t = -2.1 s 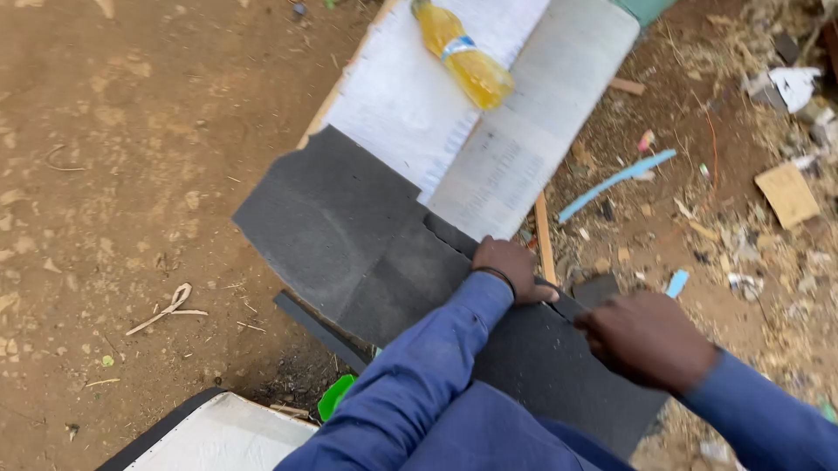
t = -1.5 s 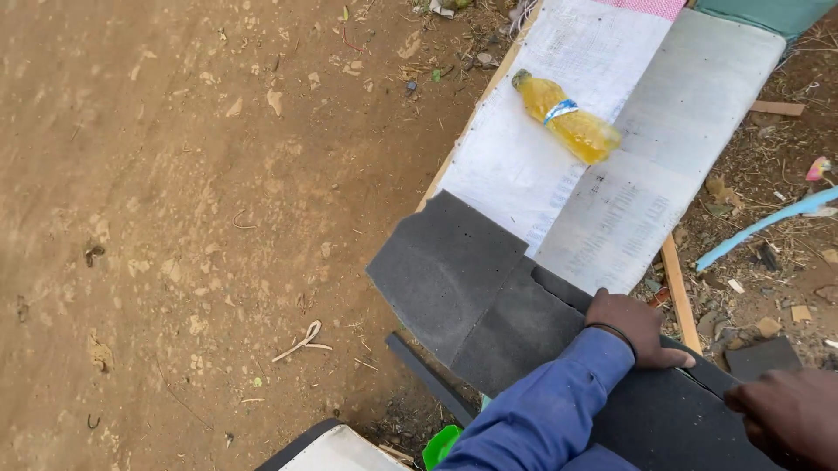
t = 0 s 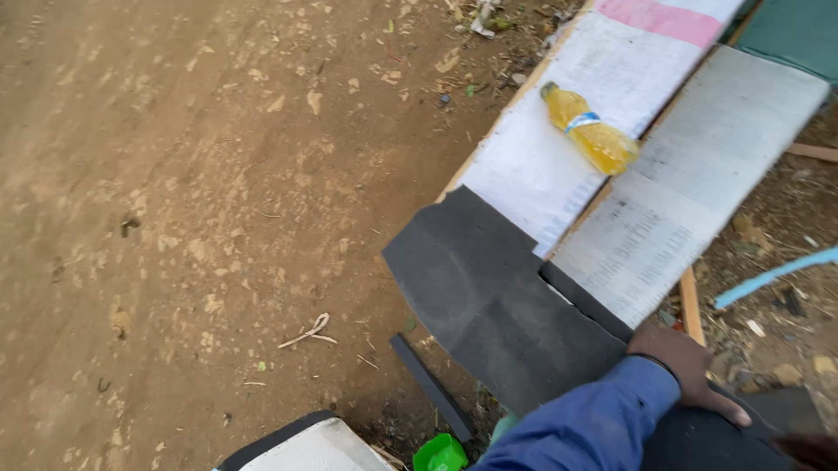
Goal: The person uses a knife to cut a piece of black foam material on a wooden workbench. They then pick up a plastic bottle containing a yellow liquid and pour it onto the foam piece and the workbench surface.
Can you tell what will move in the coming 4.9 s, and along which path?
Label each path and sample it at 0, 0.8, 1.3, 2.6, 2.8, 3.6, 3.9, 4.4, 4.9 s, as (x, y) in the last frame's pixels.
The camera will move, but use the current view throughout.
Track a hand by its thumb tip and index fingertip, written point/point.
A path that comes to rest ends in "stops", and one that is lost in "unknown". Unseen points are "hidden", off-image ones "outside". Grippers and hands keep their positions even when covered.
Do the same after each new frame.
long thin knife with wrapped handle: hidden (769, 440) outside outside outside outside outside outside outside
L-shaped black foam strip: (589, 305) (579, 307) (582, 312) (608, 332) (609, 332) (613, 335) (607, 332) (619, 348) (625, 350)
left hand: (742, 424)/(677, 387) (740, 418)/(679, 375) (743, 416)/(672, 376) (794, 461)/(739, 422) (797, 462)/(742, 423) (799, 460)/(743, 427) (803, 468)/(728, 420) outside/(782, 453) outside/(794, 450)
right hand: (748, 441)/(757, 440) outside outside outside outside outside outside outside outside

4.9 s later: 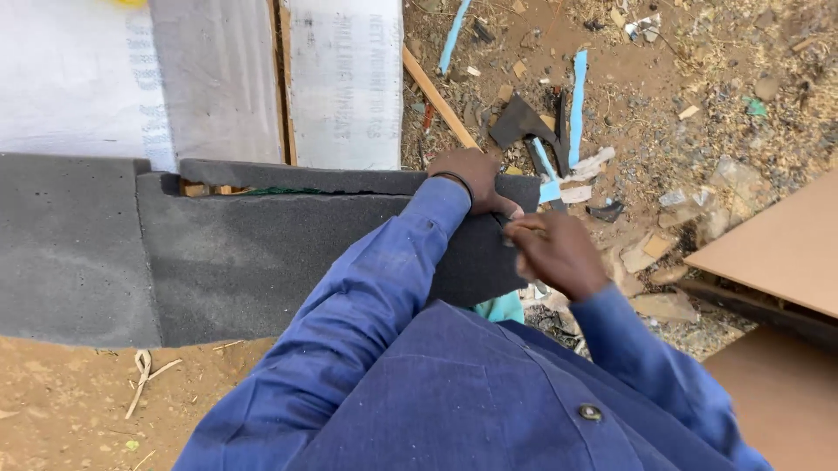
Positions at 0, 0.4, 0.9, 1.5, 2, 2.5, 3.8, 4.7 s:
long thin knife with wrapped handle: (508, 233) (614, 252) (502, 187) (424, 319) (463, 341) (475, 335) (501, 325) (522, 314)
L-shaped black foam strip: (354, 181) (353, 186) (378, 175) (378, 175) (529, 209) (517, 200) (492, 164) (475, 130)
left hand: (519, 214)/(490, 165) (521, 185)/(496, 146) (337, 261)/(237, 282) (464, 281)/(424, 286) (523, 270)/(521, 254) (505, 280)/(490, 261) (457, 259)/(456, 243) (458, 244)/(468, 231)
right hand: (507, 227)/(503, 240) (732, 282)/(680, 264) (598, 187)/(561, 161) (469, 314)/(417, 283) (476, 342)/(463, 324) (484, 336)/(477, 319) (507, 328)/(487, 317) (525, 327)/(505, 308)

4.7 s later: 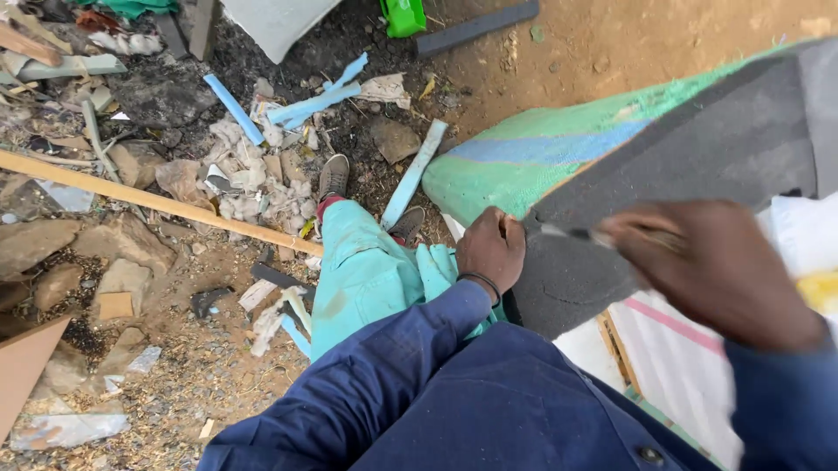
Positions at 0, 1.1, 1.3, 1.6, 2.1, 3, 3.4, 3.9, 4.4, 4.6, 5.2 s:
long thin knife with wrapped handle: (589, 237) (587, 296) (549, 292) (593, 312) (560, 301) (589, 319) (571, 310) (603, 317) (708, 368) (768, 324) outside
L-shaped black foam strip: (530, 311) (536, 295) (533, 296) (526, 292) (521, 292) (529, 295) (527, 294) (524, 296) (526, 326) (565, 333) (543, 309)
left hand: (515, 222)/(506, 236) (510, 215)/(504, 226) (510, 213)/(503, 230) (499, 210)/(486, 232) (483, 222)/(473, 243) (489, 215)/(477, 236) (490, 215)/(477, 232) (513, 220)/(491, 241) (569, 305)/(532, 288) (626, 345)/(587, 316) (656, 292)/(652, 267)
right hand: (611, 234)/(603, 232) (612, 322)/(602, 305) (564, 300)/(554, 291) (639, 352)/(614, 327) (581, 325)/(567, 308) (624, 355)/(597, 323) (612, 350)/(592, 321) (625, 346)/(610, 321) (790, 407)/(737, 382) outside outside

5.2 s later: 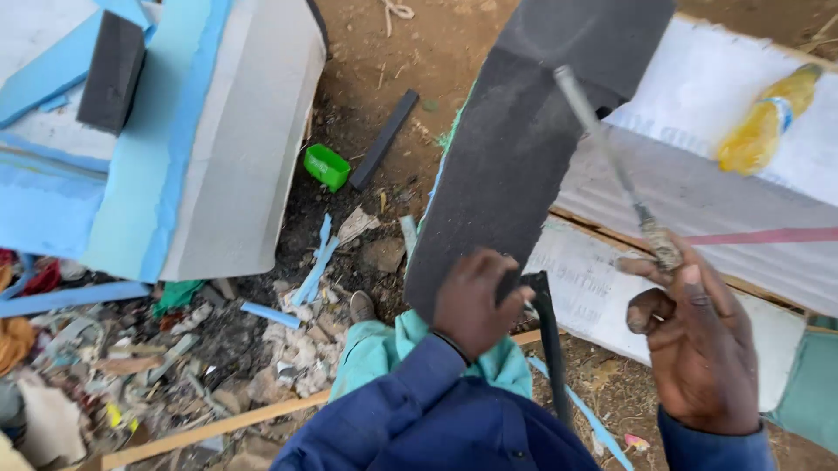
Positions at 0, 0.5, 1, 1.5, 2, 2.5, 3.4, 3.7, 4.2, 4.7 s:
long thin knife with wrapped handle: (622, 177) (490, 232) (430, 311) (425, 319) (417, 357) (537, 206) (541, 191) (540, 186) (465, 211) (542, 185)
L-shaped black foam strip: (547, 327) (506, 339) stops
left hand: (527, 289)/(514, 269) (400, 295)/(400, 291) (401, 291)/(400, 295) (404, 294)/(401, 297) (382, 285)/(382, 279) (437, 248)/(417, 214) (459, 229)/(422, 194) (462, 240)/(428, 199) (299, 242)/(296, 236) (292, 218)/(298, 215)
right hand: (688, 271)/(663, 232) (537, 308)/(529, 262) (439, 390)/(448, 381) (418, 386)/(429, 384) (409, 390)/(420, 395) (522, 265)/(525, 278) (512, 259)/(526, 258) (515, 250)/(524, 260) (467, 261)/(478, 269) (520, 241)/(526, 257)

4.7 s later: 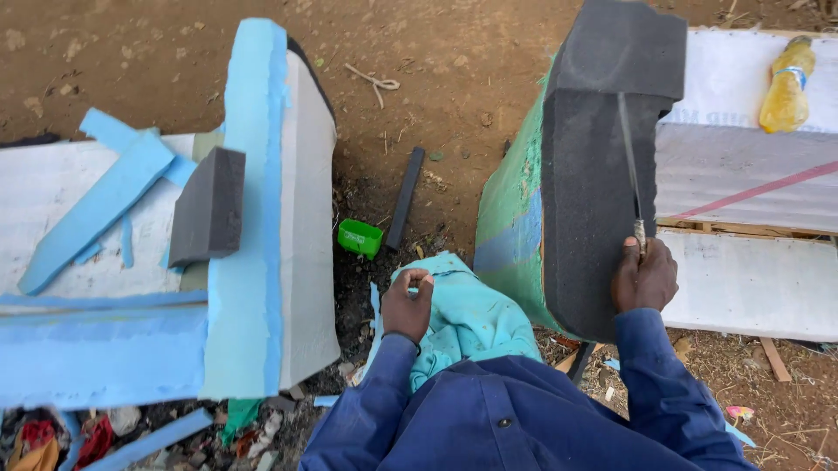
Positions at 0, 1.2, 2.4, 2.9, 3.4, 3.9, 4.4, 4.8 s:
long thin knife with wrapped handle: (632, 183) (677, 206) (619, 56) (643, 57) (683, 64) (675, 51) (669, 60) (683, 39)
left hand: (427, 278)/(426, 275) (615, 4)/outside (670, 71)/(676, 101) (672, 80)/(666, 105) (654, 103)/(649, 115) (655, 103)/(650, 114) (651, 111)/(644, 120) (655, 112)/(648, 121)
right hand: (632, 237)/(638, 250) (642, 239)/(632, 263) (589, 15)/(578, 38) (627, 10)/(629, 47) (679, 10)/(678, 44) outside/(670, 33) (668, 10)/(663, 51) outside/(673, 24)

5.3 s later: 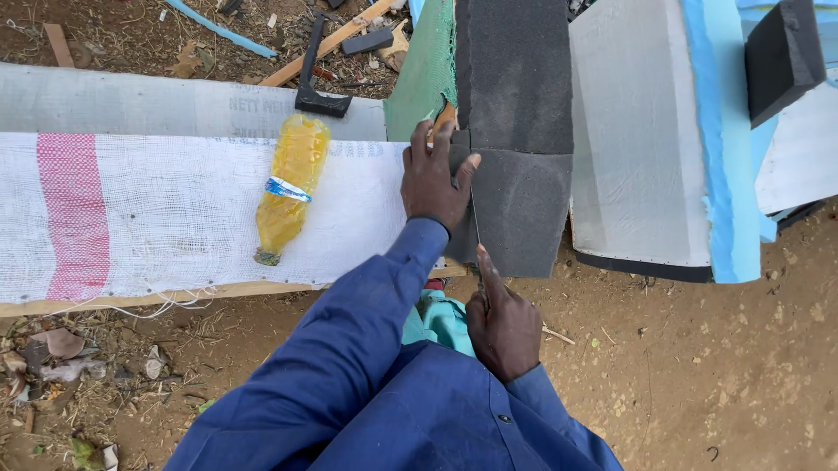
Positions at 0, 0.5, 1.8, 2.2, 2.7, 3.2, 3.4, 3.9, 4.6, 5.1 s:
long thin knife with wrapped handle: (475, 229) (471, 242) (468, 233) (479, 319) (533, 233) (452, 189) (553, 155) (543, 156) stops
rectangular black foam block: (460, 209) (456, 197) (448, 194) (442, 195) (418, 271) (387, 270) (378, 265) (381, 265) (388, 258) (339, 282)
small black foam cube: (461, 137) (461, 137) (461, 137) (461, 137) (461, 137) (461, 137) (461, 137) (459, 138) (442, 155) hidden
left hand: (474, 151)/(449, 123) (463, 185)/(463, 152) (453, 182)/(457, 151) (431, 174)/(428, 145) (412, 248)/(403, 204) (388, 248)/(375, 210) (377, 240)/(362, 205) (380, 242)/(364, 206) (387, 236)/(369, 203) (329, 263)/(301, 229)
right hand: (478, 299)/(480, 249) (468, 314)/(475, 262) (457, 294)/(462, 245) (480, 404)/(491, 358) (506, 287)/(506, 281) (439, 258)/(439, 243) (525, 208)/(525, 199) (454, 163)/(461, 121) (457, 194)/(475, 151) (332, 167)/(356, 181)

